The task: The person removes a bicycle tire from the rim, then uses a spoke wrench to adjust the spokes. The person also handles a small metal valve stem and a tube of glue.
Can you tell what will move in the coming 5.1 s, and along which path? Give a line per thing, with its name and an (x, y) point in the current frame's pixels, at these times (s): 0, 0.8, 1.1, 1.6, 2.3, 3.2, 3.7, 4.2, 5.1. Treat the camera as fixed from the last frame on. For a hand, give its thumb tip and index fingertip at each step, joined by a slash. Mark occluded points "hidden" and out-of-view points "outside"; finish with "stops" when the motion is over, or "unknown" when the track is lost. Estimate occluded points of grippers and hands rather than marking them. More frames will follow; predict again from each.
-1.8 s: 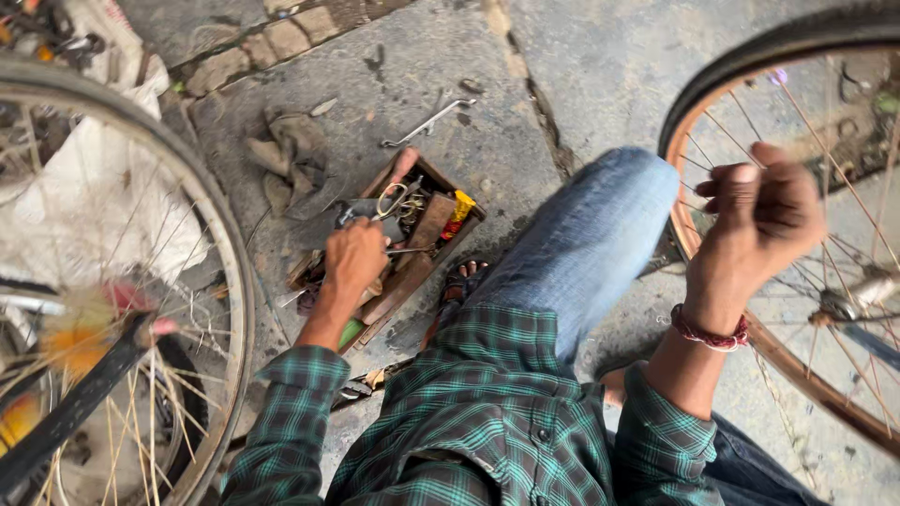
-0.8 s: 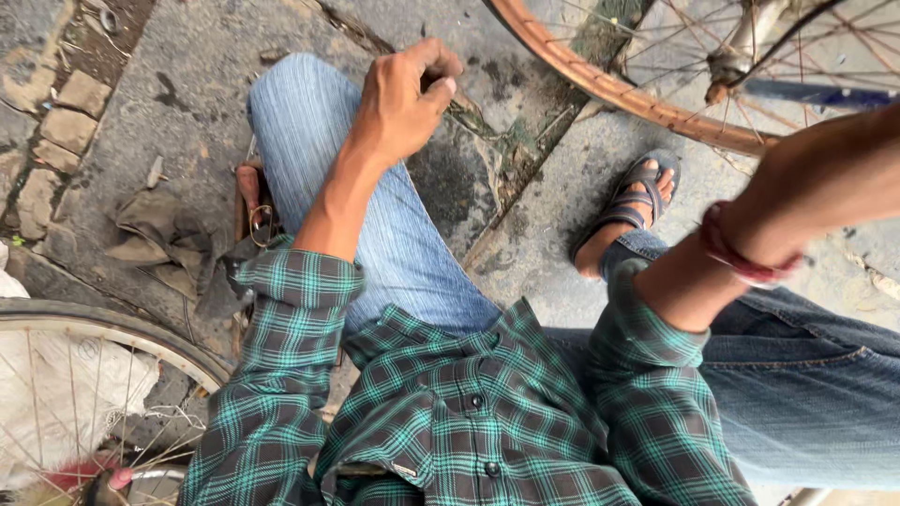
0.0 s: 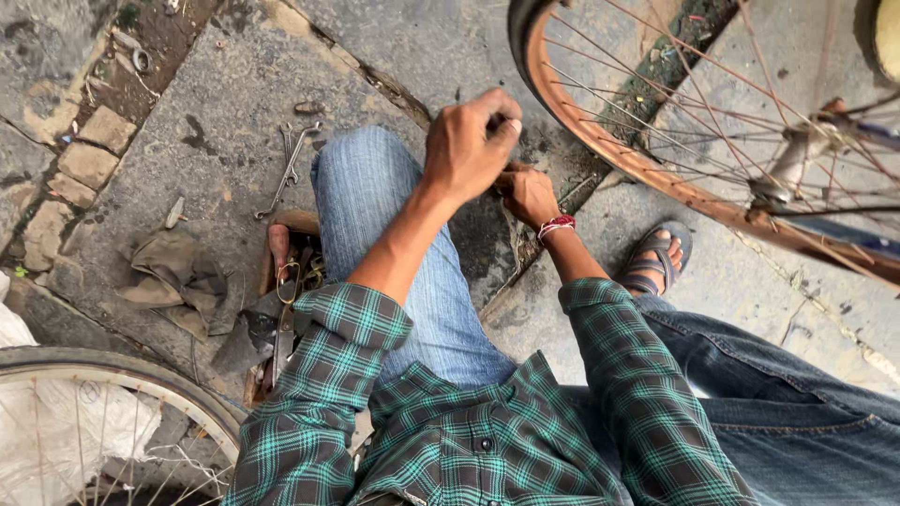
small metal valve stem: hidden hidden hidden hidden hidden (526, 175) (537, 210) (584, 234) (642, 245)
left hand: (517, 119)/(518, 115) (524, 128)/(517, 126) (517, 125)/(513, 121) (495, 102)/(485, 103) (488, 107)/(495, 121) (484, 103)/(488, 98) (532, 204)/(533, 200) (574, 241)/(574, 232) (655, 239)/(641, 219)
right hand: (498, 186)/(484, 174) (496, 151)/(499, 151) (483, 149)/(491, 143) (497, 120)/(490, 112) (493, 160)/(491, 171) (520, 184)/(516, 205) (527, 222)/(537, 209) (587, 240)/(594, 229) (632, 247)/(638, 238)

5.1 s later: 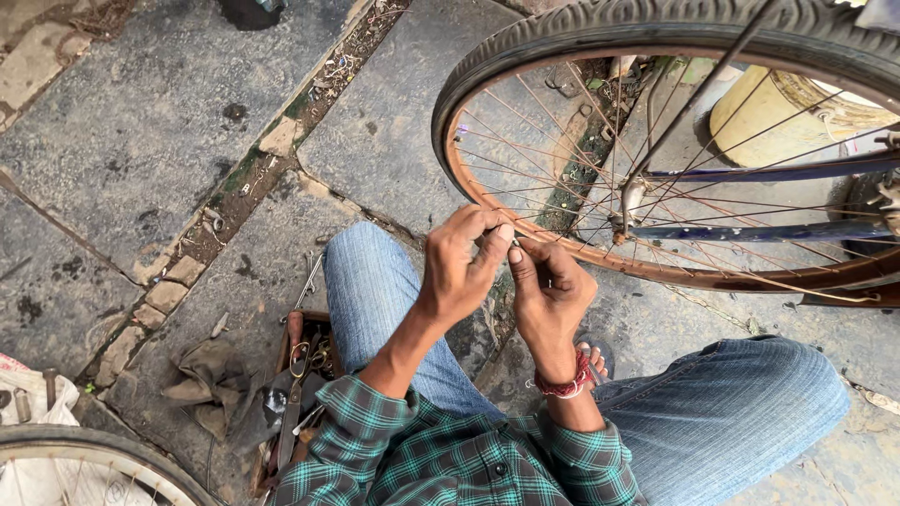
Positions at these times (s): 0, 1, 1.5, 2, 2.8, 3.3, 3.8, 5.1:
small metal valve stem: (515, 242) hidden hidden hidden hidden (597, 281) (568, 272) (541, 274)
rectangular wooden block: hidden hidden hidden hidden (347, 355) (311, 376) (270, 401) (215, 390)
left hand: (507, 226)/(503, 222) (487, 283)/(490, 272) (490, 301)/(478, 301) (463, 297)/(464, 296) (305, 347)/(300, 364) (353, 334)/(320, 315) (303, 391)/(263, 388) (388, 315)/(354, 313)
right hand: (515, 250)/(521, 246) (641, 495)/(642, 475) outside outside (690, 328)/(671, 331) (600, 296)/(599, 304) (574, 282)/(573, 291) (545, 283)/(543, 288)

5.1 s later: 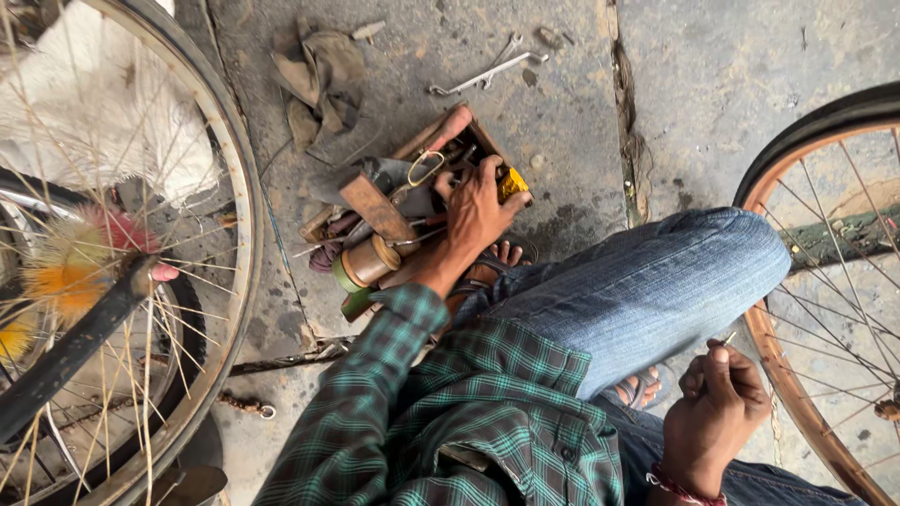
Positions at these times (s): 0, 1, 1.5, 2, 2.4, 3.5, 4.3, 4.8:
small metal valve stem: (728, 339) (730, 345) (732, 361) (723, 350) (724, 356) (724, 353) (720, 350) (714, 348)
red and yellow glue tube: (510, 183) (419, 182) (392, 151) (408, 177) (384, 188) (387, 197) (395, 186) (381, 166)
left hand: (527, 195)/(498, 160) (486, 208)/(489, 184) (432, 212)/(435, 202) (472, 216)/(477, 180) (439, 223)/(458, 215) (445, 231)/(463, 220) (472, 220)/(466, 202) (442, 193)/(435, 197)
right hand: (721, 350)/(712, 349) (721, 356)/(712, 356) (722, 369)/(713, 369) (716, 360)/(709, 359) (717, 365)/(710, 363) (717, 363)/(711, 361) (713, 361)/(706, 360) (707, 358)/(701, 358)

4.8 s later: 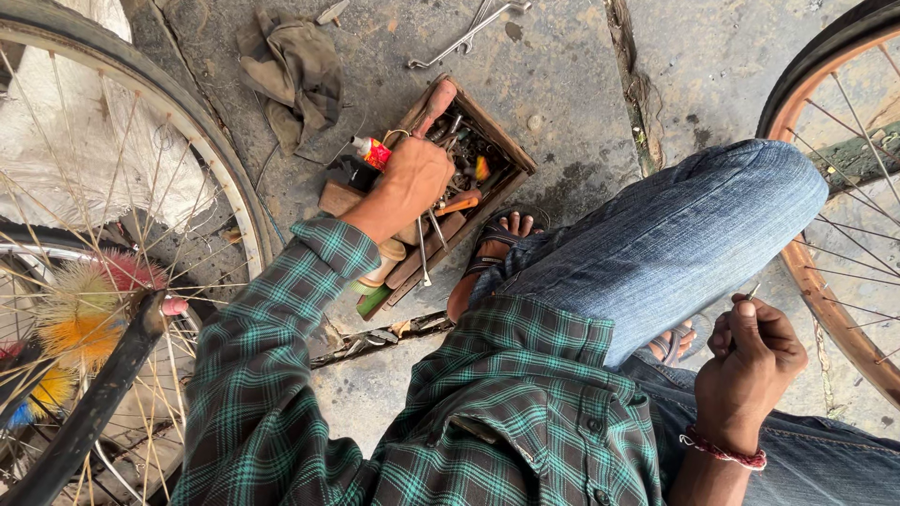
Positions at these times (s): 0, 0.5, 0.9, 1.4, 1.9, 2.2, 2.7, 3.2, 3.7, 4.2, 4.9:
small metal valve stem: (752, 291) (751, 292) (748, 294) (747, 292) (751, 296) (750, 295) (757, 304) (758, 306) (757, 309) (752, 305) (752, 303)
red and yellow glue tube: (374, 152) (413, 151) (388, 151) (399, 159) (375, 162) (387, 156) (379, 142) (390, 135) (386, 130) (377, 134) (364, 139)
left hand: (442, 169)/(436, 174) (476, 182)/(473, 177) (465, 185)/(440, 177) (484, 194)/(468, 153) (472, 195)/(441, 185) (458, 162)/(452, 166) (443, 167)/(479, 149) (454, 154)/(447, 158) (453, 154)/(445, 158) (446, 154)/(445, 152) (437, 163)/(433, 168)

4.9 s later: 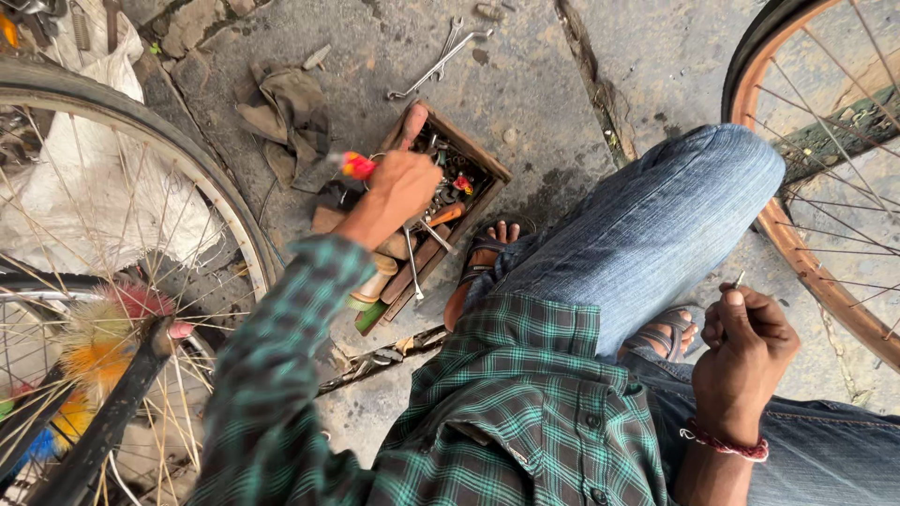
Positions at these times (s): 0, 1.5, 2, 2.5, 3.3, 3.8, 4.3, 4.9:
red and yellow glue tube: (356, 166) (387, 164) (371, 157) (377, 156) (388, 130) (356, 156) (371, 153) (378, 184)
left hand: (426, 182)/(422, 187) (453, 180)/(446, 181) (431, 183)/(428, 180) (445, 171)/(444, 176) (440, 174)/(431, 173) (422, 181)/(429, 185) (430, 175)/(433, 174) (445, 183)/(442, 176)

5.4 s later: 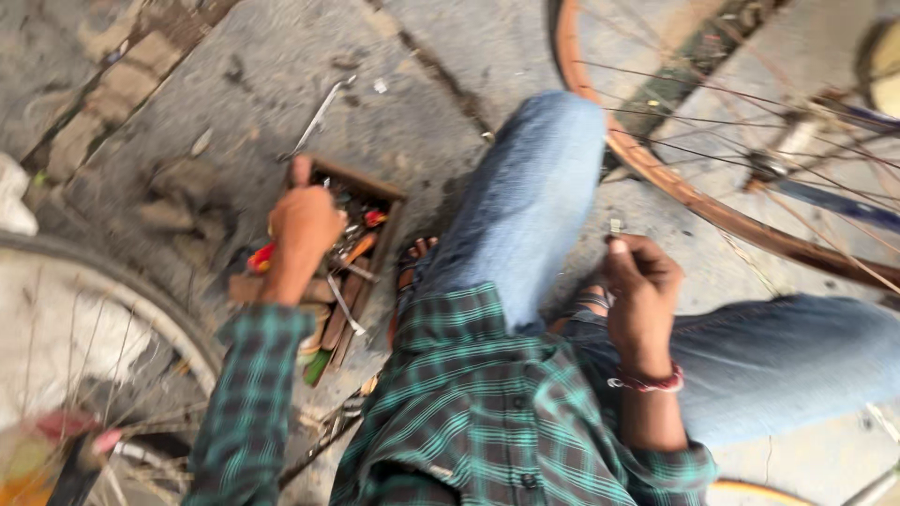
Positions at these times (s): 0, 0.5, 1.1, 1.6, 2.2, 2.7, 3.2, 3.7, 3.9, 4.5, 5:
small metal valve stem: (615, 229) (612, 254) (594, 254) (592, 265) (563, 288) (541, 306) (551, 295) (565, 280) (569, 282) (587, 285) (592, 290)
red and yellow glue tube: (262, 257) hidden hidden hidden (524, 316) (481, 340) (485, 338) (500, 334) (505, 335) (523, 336) (524, 338)
thin metal needle: hidden hidden hidden hidden hidden hidden (582, 311) (591, 318) (654, 297) (626, 303) (594, 290)
left hand: (341, 215)/(321, 212) (630, 253)/(624, 246) (592, 256)/(588, 253) (599, 254)/(584, 250) (596, 298)/(594, 290) (547, 321)/(553, 314) (556, 312)/(555, 306) (578, 309)/(575, 290) (578, 311)/(583, 275) (601, 316)/(606, 251) (603, 323)/(612, 240)
right hand: (618, 245)/(609, 246) (614, 269)/(611, 267) (605, 290)/(616, 270) (595, 278)/(636, 247) (661, 266)/(646, 274) (641, 263)/(638, 257) (610, 290)/(616, 272) (622, 298)/(626, 281) (635, 300)/(646, 297) (620, 301)/(623, 291) (608, 295)/(613, 278)

